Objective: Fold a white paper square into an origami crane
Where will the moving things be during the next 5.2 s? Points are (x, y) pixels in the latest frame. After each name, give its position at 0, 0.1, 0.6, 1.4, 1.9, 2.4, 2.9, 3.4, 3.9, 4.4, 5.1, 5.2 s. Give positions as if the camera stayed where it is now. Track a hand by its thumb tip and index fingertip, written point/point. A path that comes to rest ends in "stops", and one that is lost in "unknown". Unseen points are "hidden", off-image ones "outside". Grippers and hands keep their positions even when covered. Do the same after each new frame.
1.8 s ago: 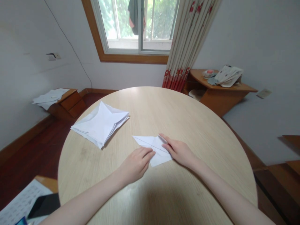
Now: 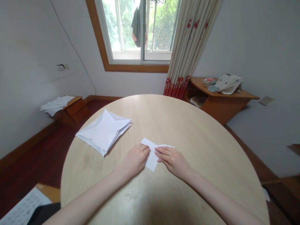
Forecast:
left hand: (147, 154)/(151, 153) (148, 152)/(151, 152) (151, 159)/(151, 160) (150, 157)/(151, 159) (151, 159)/(151, 159) (152, 160)/(150, 161) (153, 158)/(151, 160) (151, 160)/(150, 163) (151, 158)/(150, 161) (152, 157)/(149, 162) (152, 158)/(148, 161) (152, 158)/(147, 160)
right hand: (158, 158)/(153, 154) (155, 158)/(152, 153) (156, 160)/(152, 154) (160, 164)/(153, 159) (160, 164)/(152, 158) (160, 160)/(154, 159) (155, 159)/(155, 161) (157, 155)/(158, 160) stops

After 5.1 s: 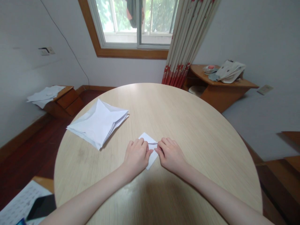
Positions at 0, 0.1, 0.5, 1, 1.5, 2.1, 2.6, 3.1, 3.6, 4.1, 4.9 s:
left hand: (151, 149)/(146, 153) (150, 149)/(146, 151) (146, 150)/(142, 149) (141, 152)/(138, 151) (151, 151)/(145, 151) (150, 150)/(150, 142) (150, 150)/(151, 147) (151, 154)/(154, 150) (148, 156)/(152, 153) (146, 151)/(151, 150) (149, 149)/(150, 151)
right hand: (157, 147)/(158, 151) (157, 148)/(158, 151) (157, 148)/(158, 151) (156, 148)/(158, 151) (156, 148)/(159, 151) (159, 150)/(164, 148) (165, 150)/(168, 148) (165, 148)/(162, 147) (159, 154)/(151, 150) (158, 155)/(152, 151) (165, 146)/(161, 147)

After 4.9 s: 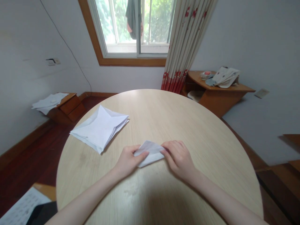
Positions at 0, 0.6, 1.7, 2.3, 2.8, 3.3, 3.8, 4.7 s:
left hand: (149, 152)/(149, 155) (144, 150)/(141, 154) (150, 161)/(153, 153) (153, 174)/(154, 153) (152, 170)/(153, 154) (147, 162)/(154, 153) (147, 157)/(155, 150) (146, 145)/(145, 141)
right hand: (163, 149)/(160, 150) (158, 156)/(152, 152) (163, 151)/(154, 144) (163, 152)/(154, 148) (162, 155)/(154, 148) (174, 159)/(156, 147) (174, 163)/(156, 146) (161, 148)/(163, 155)

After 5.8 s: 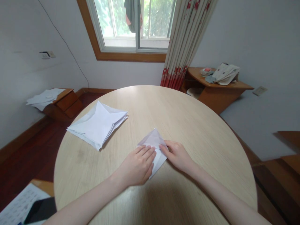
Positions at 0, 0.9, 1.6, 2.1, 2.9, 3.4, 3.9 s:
partly folded white origami paper: (155, 152) (155, 148) (154, 148) (154, 148) (155, 146) (157, 145) (157, 143)
left hand: (154, 164)/(157, 153) (155, 164)/(159, 154) (156, 165)/(158, 155) (156, 163)/(151, 149) (156, 166)/(154, 152) (150, 158)/(145, 156) (145, 151)/(143, 154)
right hand: (160, 145)/(161, 153) (162, 143)/(157, 140) (166, 147)/(157, 150) (164, 147)/(158, 150) (162, 154)/(159, 155) (165, 153)/(164, 158) (156, 149)/(157, 154)

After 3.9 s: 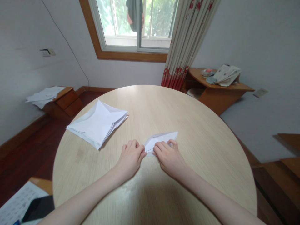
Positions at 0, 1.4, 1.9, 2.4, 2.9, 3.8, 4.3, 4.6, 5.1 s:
partly folded white origami paper: (157, 143) (155, 144) (155, 144) (155, 144) (155, 144) (156, 144) (156, 145) (156, 146) (153, 148)
left hand: (145, 151)/(143, 154) (143, 152)/(140, 150) (137, 154)/(136, 151) (140, 149)/(139, 147) (145, 159)/(151, 161) (156, 164)/(157, 151) (155, 163)/(156, 153) (152, 159)/(153, 154) (150, 157)/(146, 156)
right hand: (156, 149)/(157, 154) (154, 151)/(154, 151) (154, 151)/(154, 151) (155, 150)/(155, 152) (155, 149)/(156, 150) (161, 143)/(162, 146) (161, 142)/(161, 145) (164, 142)/(162, 144) (165, 145)/(168, 147)

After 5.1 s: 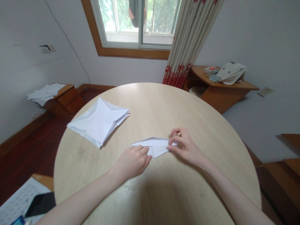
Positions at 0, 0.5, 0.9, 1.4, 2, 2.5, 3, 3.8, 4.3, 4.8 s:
partly folded white origami paper: (155, 147) (154, 146) (156, 148) (172, 187) (169, 184) (171, 184) (166, 174) (165, 171) (166, 167) (165, 164)
left hand: (151, 156)/(148, 156) (155, 162)/(148, 164) (158, 169)/(150, 174) (153, 149)/(152, 151) (152, 148)/(148, 155) (155, 153)/(148, 159) (149, 146)/(141, 153) (149, 145)/(142, 153) (145, 141)/(144, 148) (164, 177)/(163, 175)
right hand: (168, 145)/(170, 147) (166, 140)/(168, 128) (165, 140)/(165, 140) (158, 156)/(164, 159) (156, 160)/(160, 164) (157, 160)/(158, 163) (160, 159)/(164, 161) (161, 160)/(158, 152) (162, 151)/(162, 151) (160, 149)/(163, 148)

